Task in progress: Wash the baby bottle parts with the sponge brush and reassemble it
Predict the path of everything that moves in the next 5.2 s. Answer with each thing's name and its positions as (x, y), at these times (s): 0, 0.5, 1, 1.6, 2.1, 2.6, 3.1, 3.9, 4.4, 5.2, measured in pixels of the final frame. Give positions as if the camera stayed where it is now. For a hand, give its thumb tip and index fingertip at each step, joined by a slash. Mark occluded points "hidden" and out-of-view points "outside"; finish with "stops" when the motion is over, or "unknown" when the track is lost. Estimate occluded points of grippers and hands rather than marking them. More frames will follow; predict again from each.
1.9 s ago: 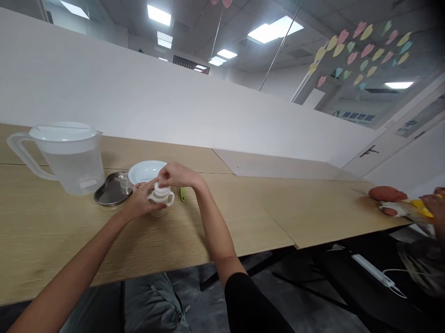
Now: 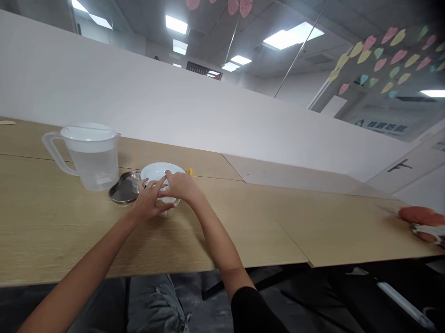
clear dome bottle cap: (136, 181) (137, 184) (137, 185) (156, 174) (170, 185) (169, 188) (170, 188) (176, 182) (175, 179) (173, 173)
left hand: (172, 203)/(167, 177) (137, 181)/(139, 172) (136, 185)/(138, 178) (153, 185)/(145, 166) (176, 202)/(165, 172) (176, 203)/(164, 172) (175, 206)/(166, 176) (174, 206)/(170, 190) stops
right hand: (158, 191)/(167, 178) (164, 180)/(172, 171) (166, 178)/(174, 172) (157, 182)/(146, 162) (169, 190)/(163, 179) (172, 194)/(163, 184) (171, 195)/(164, 185) (171, 180)/(170, 166) (157, 191)/(164, 180) (165, 177)/(164, 166)

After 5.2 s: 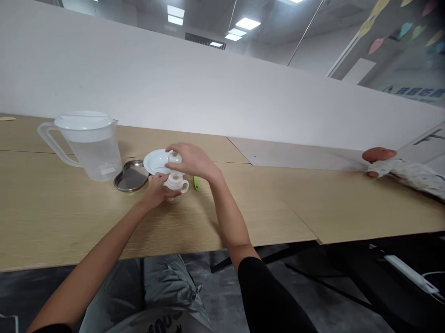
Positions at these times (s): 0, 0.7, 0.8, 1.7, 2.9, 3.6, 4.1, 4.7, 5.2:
white screw collar ring: (175, 181) (175, 180) (175, 180) (175, 180) (177, 161) (180, 151) (168, 163) (185, 152) (184, 154)
silicone nipple with straw: (175, 177) (175, 174) (175, 174) hidden (179, 154) (182, 147) (171, 159) (189, 149) (187, 150)
right hand: (166, 163)/(165, 152) (169, 165)/(178, 165) (171, 163)/(178, 163) (167, 172)/(171, 168) (185, 151)/(175, 149) (186, 143)/(180, 139) (173, 153)/(173, 157) (193, 143)/(192, 146) (190, 145)/(189, 147)

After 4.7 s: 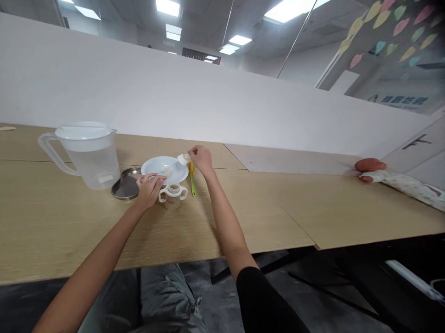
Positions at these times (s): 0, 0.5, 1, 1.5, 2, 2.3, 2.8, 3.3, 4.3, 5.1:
white screw collar ring: (182, 160) (181, 161) (181, 161) (181, 160) (180, 161) (180, 162) (170, 170) (164, 173) stops
silicone nipple with straw: (186, 157) (184, 158) (185, 157) (185, 156) (184, 157) (183, 158) (172, 164) (165, 168) (178, 162) hidden
left hand: (161, 179)/(166, 180) (163, 180)/(168, 183) (164, 179)/(170, 184) (168, 180)/(175, 182) (168, 179)/(169, 176) (161, 176)/(160, 178) (155, 171)/(156, 168) (163, 177)/(159, 165) (163, 177)/(159, 166) (167, 179)/(160, 165)
right hand: (190, 151)/(189, 154) (187, 153)/(186, 155) (186, 148)/(187, 155) (186, 147)/(186, 154) (185, 148)/(185, 154) (185, 149)/(185, 155) (172, 159)/(174, 161) (166, 163)/(168, 165) (175, 157)/(177, 160) (165, 172)/(163, 169)

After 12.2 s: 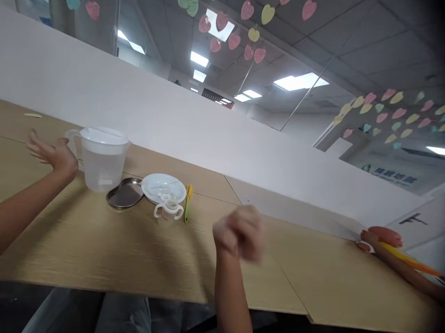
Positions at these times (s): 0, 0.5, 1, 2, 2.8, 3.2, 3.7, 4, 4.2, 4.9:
silicone nipple with straw: hidden hidden hidden (165, 180) (166, 181) (162, 181) (166, 176) (166, 175) (166, 175) (150, 164)
yellow sponge brush with green handle: (188, 202) (189, 199) (195, 194) (187, 183) (180, 188) (181, 185) (179, 189) stops
right hand: (226, 206)/(215, 211) (182, 209)/(183, 202) (192, 204)/(189, 201) (193, 199)/(191, 190) (186, 197)/(183, 193) (189, 197)/(184, 194) (188, 199)/(184, 195) (185, 202)/(181, 199) (186, 201)/(181, 198) (189, 200)/(184, 197)

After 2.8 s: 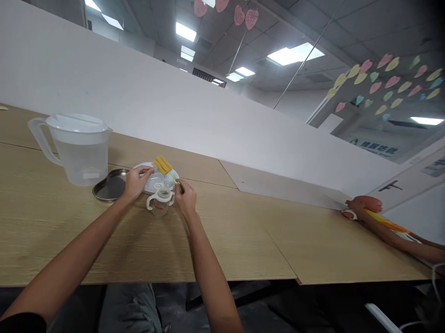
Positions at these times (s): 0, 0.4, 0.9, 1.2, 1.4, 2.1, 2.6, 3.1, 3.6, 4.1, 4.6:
silicone nipple with straw: (152, 169) (148, 170) (151, 164) (152, 163) (152, 163) (132, 153) (123, 172) (120, 173) stops
left hand: (153, 169)/(153, 171) (152, 171)/(149, 173) (151, 167)/(150, 167) (150, 165)/(150, 165) (151, 166)/(151, 166) (134, 156)/(134, 156) (121, 172)/(119, 173) (125, 169)/(124, 166) (158, 179)/(159, 172) (144, 163)/(141, 159) (149, 168)/(143, 159)
right hand: (177, 185)/(174, 181) (179, 184)/(175, 181) (179, 186)/(175, 183) (177, 189)/(172, 187) (177, 189)/(172, 186) (180, 187)/(175, 185) (181, 186)/(176, 184) (183, 185)/(179, 182) (186, 185)/(183, 183) (181, 185)/(177, 182) (180, 186)/(176, 183)

